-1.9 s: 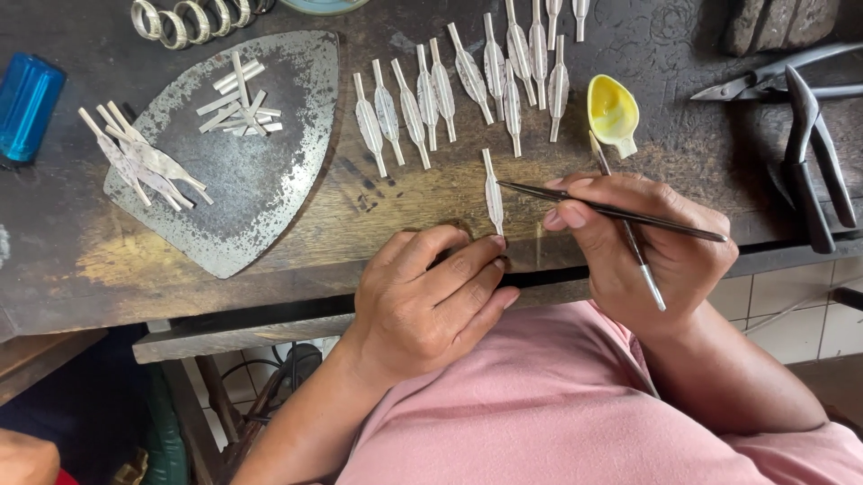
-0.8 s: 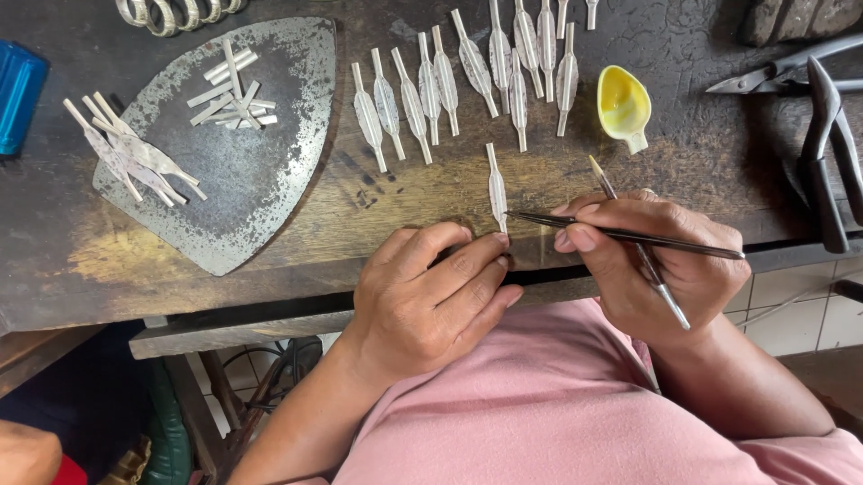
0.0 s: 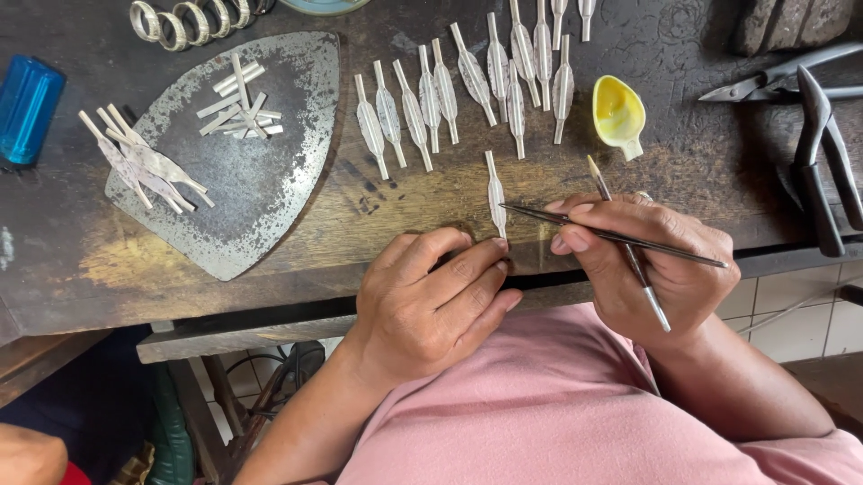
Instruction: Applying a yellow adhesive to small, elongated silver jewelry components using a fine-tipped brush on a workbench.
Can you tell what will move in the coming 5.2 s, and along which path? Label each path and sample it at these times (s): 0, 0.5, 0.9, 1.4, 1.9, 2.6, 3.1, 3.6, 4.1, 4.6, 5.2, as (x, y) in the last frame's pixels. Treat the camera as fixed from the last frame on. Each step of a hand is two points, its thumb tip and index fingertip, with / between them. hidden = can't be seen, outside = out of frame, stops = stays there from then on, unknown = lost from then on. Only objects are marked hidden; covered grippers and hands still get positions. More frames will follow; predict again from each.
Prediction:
dark metal tweezers: (614, 234) (616, 235) (618, 238) (639, 236) (694, 224) (749, 196) (725, 140) (745, 91) (796, 145) stops
fine-tipped brush: (628, 244) (631, 244) (633, 249) (653, 246) (693, 238) (735, 212) (747, 172) (768, 188) (738, 185) (761, 178) (724, 149)
small thin silver strip: (496, 199) (496, 200) (497, 201) (501, 205) (529, 192) (537, 203) stops
elongated silver ring blank: (495, 195) (496, 196) (495, 197) (499, 202) (514, 188) (502, 183) (500, 178) (508, 185) (511, 202) (511, 211) (510, 204)
left hand: (520, 286)/(501, 268) (518, 286)/(503, 268) (521, 286)/(502, 268) (518, 266)/(499, 239) (546, 250)/(526, 201) (542, 240)/(516, 203) (530, 236)/(508, 203) (531, 246)/(514, 222) (532, 255)/(513, 240) (521, 262)/(507, 252) (522, 257)/(508, 246)
right hand: (573, 221)/(574, 211) (571, 221)/(578, 211) (570, 226)/(579, 213) (589, 228)/(601, 219) (629, 221)/(620, 219) (698, 212)/(665, 190) (684, 161)/(722, 117) (747, 170)/(735, 116) (686, 162)/(697, 150) (734, 168)/(737, 143) (704, 142)/(701, 138)

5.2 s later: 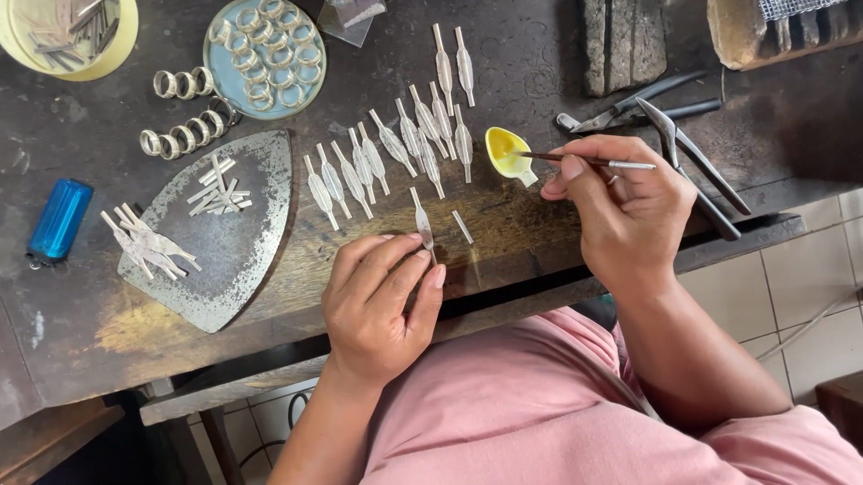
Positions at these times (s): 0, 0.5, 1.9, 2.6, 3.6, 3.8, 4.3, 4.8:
fine-tipped brush: (583, 159) (576, 160) (495, 220) (486, 218) (588, 160) (578, 161) (593, 168) (506, 219)
left hand: (439, 264)/(428, 258) (438, 262)/(428, 260) (440, 283)/(426, 276) (451, 298)/(426, 301) (454, 292)/(437, 284) (455, 289)/(438, 281) (454, 296)/(434, 294) (451, 303)/(428, 298)
right hand: (567, 156)/(564, 154) (562, 154)/(556, 152) (479, 227)/(478, 216) (473, 225)/(470, 214) (575, 159)/(571, 151) (566, 160)/(561, 152) (585, 163)/(577, 162) (493, 223)/(489, 214)

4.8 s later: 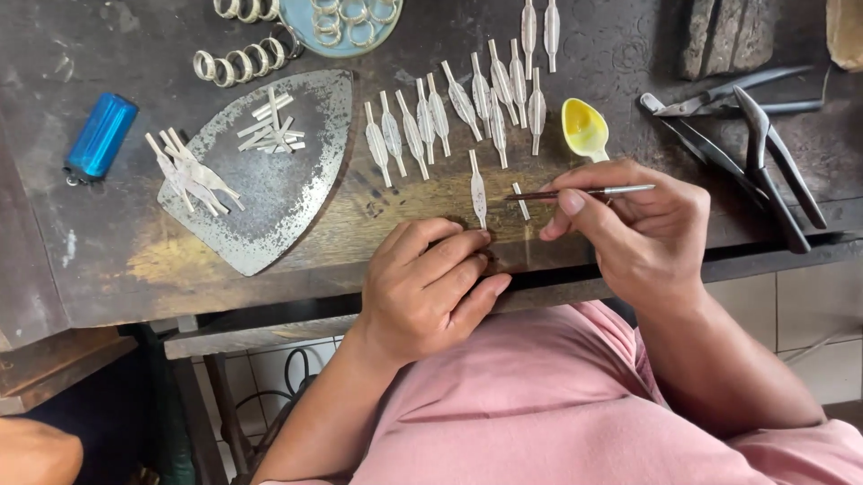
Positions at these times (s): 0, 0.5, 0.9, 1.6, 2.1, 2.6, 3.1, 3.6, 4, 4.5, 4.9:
fine-tipped brush: (577, 193) (553, 194) (554, 198) (673, 143) (673, 147) (599, 205) (555, 207) (621, 184) (672, 142) (679, 150) (583, 206)
right hand: (563, 196)/(558, 186) (541, 197)/(539, 191) (543, 197)/(537, 194) (672, 140)/(669, 137) (669, 142)/(667, 140) (600, 211)/(599, 197) (551, 209)/(543, 202) (621, 182)/(619, 176) (671, 139)/(670, 137) (682, 149)/(673, 144) (585, 207)/(579, 200)

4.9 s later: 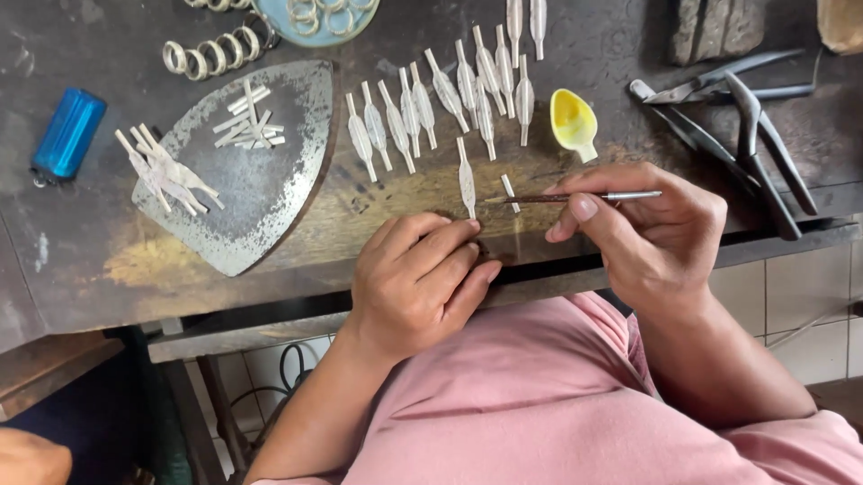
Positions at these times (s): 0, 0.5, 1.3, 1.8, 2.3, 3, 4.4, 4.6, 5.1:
fine-tipped brush: (572, 197) (547, 200) (544, 190) (553, 200) (622, 185) (665, 148) (544, 195) (545, 201) (567, 197)
right hand: (573, 199)/(568, 191) (541, 199)/(540, 195) (542, 190)/(536, 184) (546, 203)/(543, 193) (627, 189)/(622, 176) (665, 149)/(663, 140) (541, 198)/(539, 188) (542, 201)/(539, 195) (565, 202)/(565, 188)

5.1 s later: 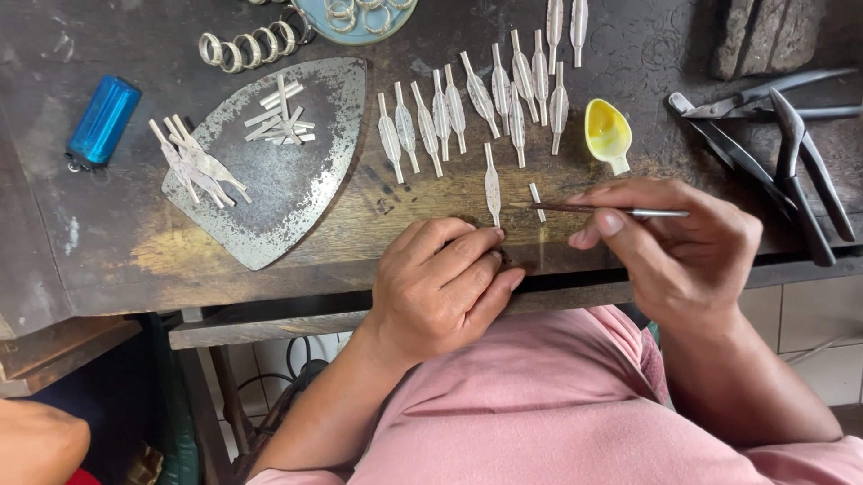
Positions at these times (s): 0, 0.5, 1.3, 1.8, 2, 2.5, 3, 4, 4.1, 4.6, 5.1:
dark metal tweezers: (728, 145) (728, 145) (728, 145) (728, 145) (728, 145) (728, 145) (728, 145) (728, 145) (728, 145) (712, 162) (740, 246)
fine-tipped brush: (599, 209) (707, 158) (605, 201) (568, 186) (574, 189) (573, 192) (600, 203) outside (852, 193) (759, 173) (785, 240)
elongated silver ring blank: (492, 186) (503, 185) (494, 186) (490, 190) (490, 188) (491, 187) (491, 188) (510, 200) (510, 200) (505, 204) (500, 197)
left hand: (524, 266)/(497, 262) (522, 266)/(501, 261) (521, 266)/(494, 267) (522, 270)/(492, 269) (521, 266)/(491, 269) (522, 266)/(492, 269) (520, 271)/(494, 269) (522, 276)/(504, 272) (522, 276)/(504, 275) (521, 280)/(500, 281) (521, 273)/(498, 270)
right hand: (597, 213)/(596, 199) (708, 157)/(701, 151) (596, 204)/(597, 194) (565, 191)/(565, 178) (569, 191)/(571, 181) (569, 196)/(569, 183) (598, 207)/(596, 196) (826, 218)/(801, 192) (830, 172)/(788, 154) (739, 180)/(728, 155) (701, 232)/(730, 227)

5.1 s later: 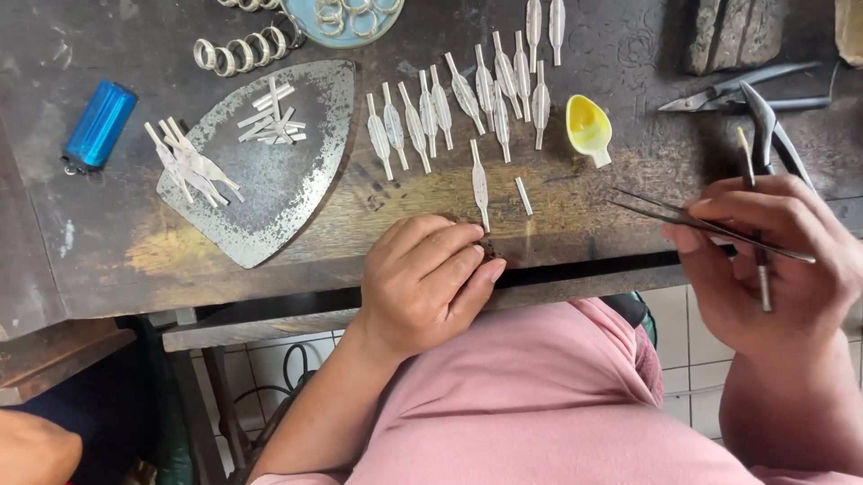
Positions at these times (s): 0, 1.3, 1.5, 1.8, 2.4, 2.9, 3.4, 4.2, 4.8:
dark metal tweezers: (712, 228) (586, 247) (582, 249) (541, 246) (551, 241) (579, 204) (574, 190) (580, 196) (579, 198)
fine-tipped brush: (754, 220) (610, 245) (605, 247) (564, 242) (574, 235) (602, 202) (597, 192) (609, 202) (605, 199)
small thin silver strip: (523, 195) (522, 192) (509, 194) (476, 190) stops
left hand: (501, 258)/(480, 257) (503, 258)/(478, 254) (503, 260)/(478, 252) (498, 262)/(477, 251) (496, 261)/(476, 253) (508, 266)/(487, 255) (506, 254)/(488, 247) (494, 251)/(476, 251) (489, 242)/(471, 246)
right hand: (675, 216)/(702, 210) (569, 231)/(574, 228) (556, 230)/(567, 227) (519, 231)/(528, 225) (530, 225)/(538, 219) (551, 200)/(557, 193) (546, 189)/(553, 179) (552, 198)/(562, 184) (550, 198)/(560, 184)

